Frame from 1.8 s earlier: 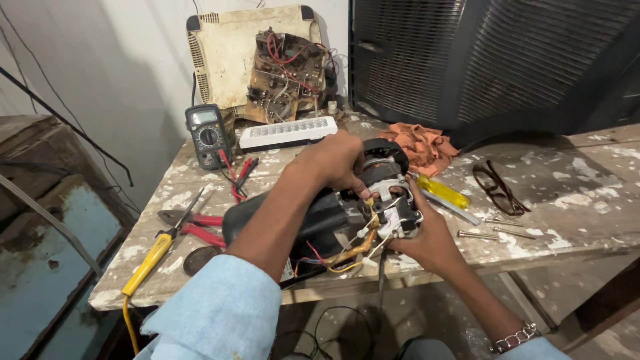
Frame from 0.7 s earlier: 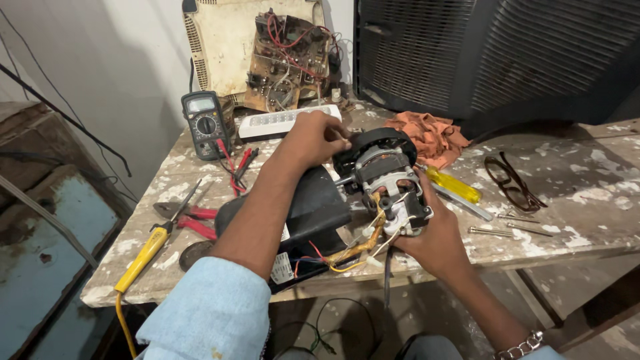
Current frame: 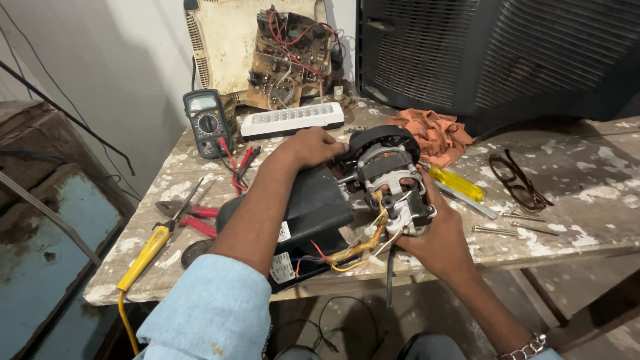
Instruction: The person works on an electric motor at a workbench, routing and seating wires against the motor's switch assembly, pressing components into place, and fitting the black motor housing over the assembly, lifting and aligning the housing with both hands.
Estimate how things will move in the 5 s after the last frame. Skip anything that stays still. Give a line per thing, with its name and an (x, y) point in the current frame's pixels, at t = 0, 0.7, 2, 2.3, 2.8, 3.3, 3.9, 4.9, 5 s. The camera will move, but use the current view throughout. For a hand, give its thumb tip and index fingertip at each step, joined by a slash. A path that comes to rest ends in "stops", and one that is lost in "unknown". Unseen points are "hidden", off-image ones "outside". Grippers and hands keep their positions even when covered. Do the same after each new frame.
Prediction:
electric motor with switch assembly: (389, 179) (389, 179) (391, 178) (391, 177) (392, 178) (390, 178) (390, 172) (390, 161) (391, 162)
left hand: (344, 149)/(336, 149) (344, 148)/(335, 148) (364, 150)/(354, 139) (370, 172)/(348, 142) (367, 190)/(355, 147) (352, 187)/(360, 152) (367, 170)/(353, 143) (363, 155)/(348, 136) (363, 155)/(346, 137)
right hand: (388, 235)/(420, 167) (386, 233)/(423, 169) (404, 240)/(424, 169) (396, 235)/(419, 165) (385, 232)/(420, 172) (390, 233)/(418, 180) (387, 222)/(421, 168) (386, 200)/(411, 156) (386, 200)/(412, 155)

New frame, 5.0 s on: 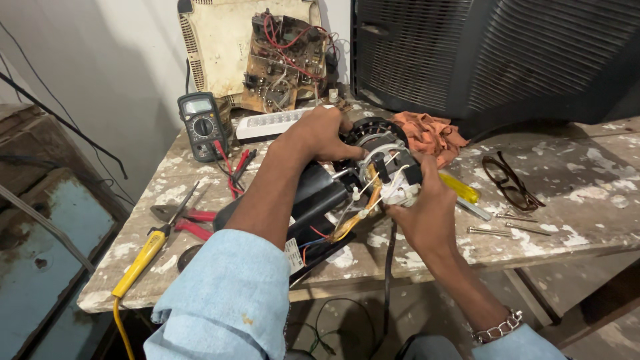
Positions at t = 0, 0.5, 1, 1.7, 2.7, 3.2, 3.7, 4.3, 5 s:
black plastic motor housing: (298, 212) (297, 212) (297, 210) (298, 211) (300, 209) (300, 207) (302, 204) (301, 203) (312, 201)
left hand: (358, 158)/(341, 140) (359, 156)/(339, 141) (360, 155)/(337, 140) (360, 154)/(339, 142) (357, 153)/(336, 142) (357, 152)/(337, 139) (361, 152)/(358, 129) (361, 150)/(357, 126) (362, 153)/(349, 124)
right hand: (382, 201)/(406, 157) (381, 200)/(405, 152) (366, 180)/(404, 150) (365, 186)/(402, 151) (372, 187)/(400, 148) (370, 187)/(402, 147) (373, 189)/(397, 149) (369, 193)/(403, 153) (377, 186)/(422, 156)

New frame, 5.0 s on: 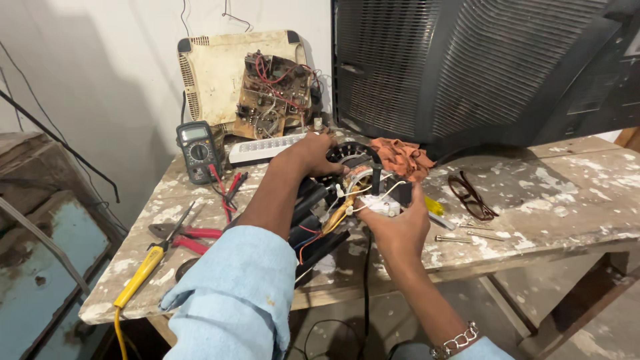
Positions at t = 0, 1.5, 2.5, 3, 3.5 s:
electric motor with switch assembly: (368, 181) (369, 182) (374, 184) (378, 185) (382, 186)
black plastic motor housing: (300, 220) (294, 216) (347, 111) (348, 110) (322, 120)
left hand: (346, 175)/(334, 150) (280, 274)/(266, 196) (296, 114)/(348, 64) (290, 115)/(287, 103) (308, 160)/(312, 159)
right hand: (359, 204)/(399, 177) (363, 197)/(396, 181) (360, 190)/(421, 176) (372, 195)/(405, 178) (375, 191)/(402, 178)

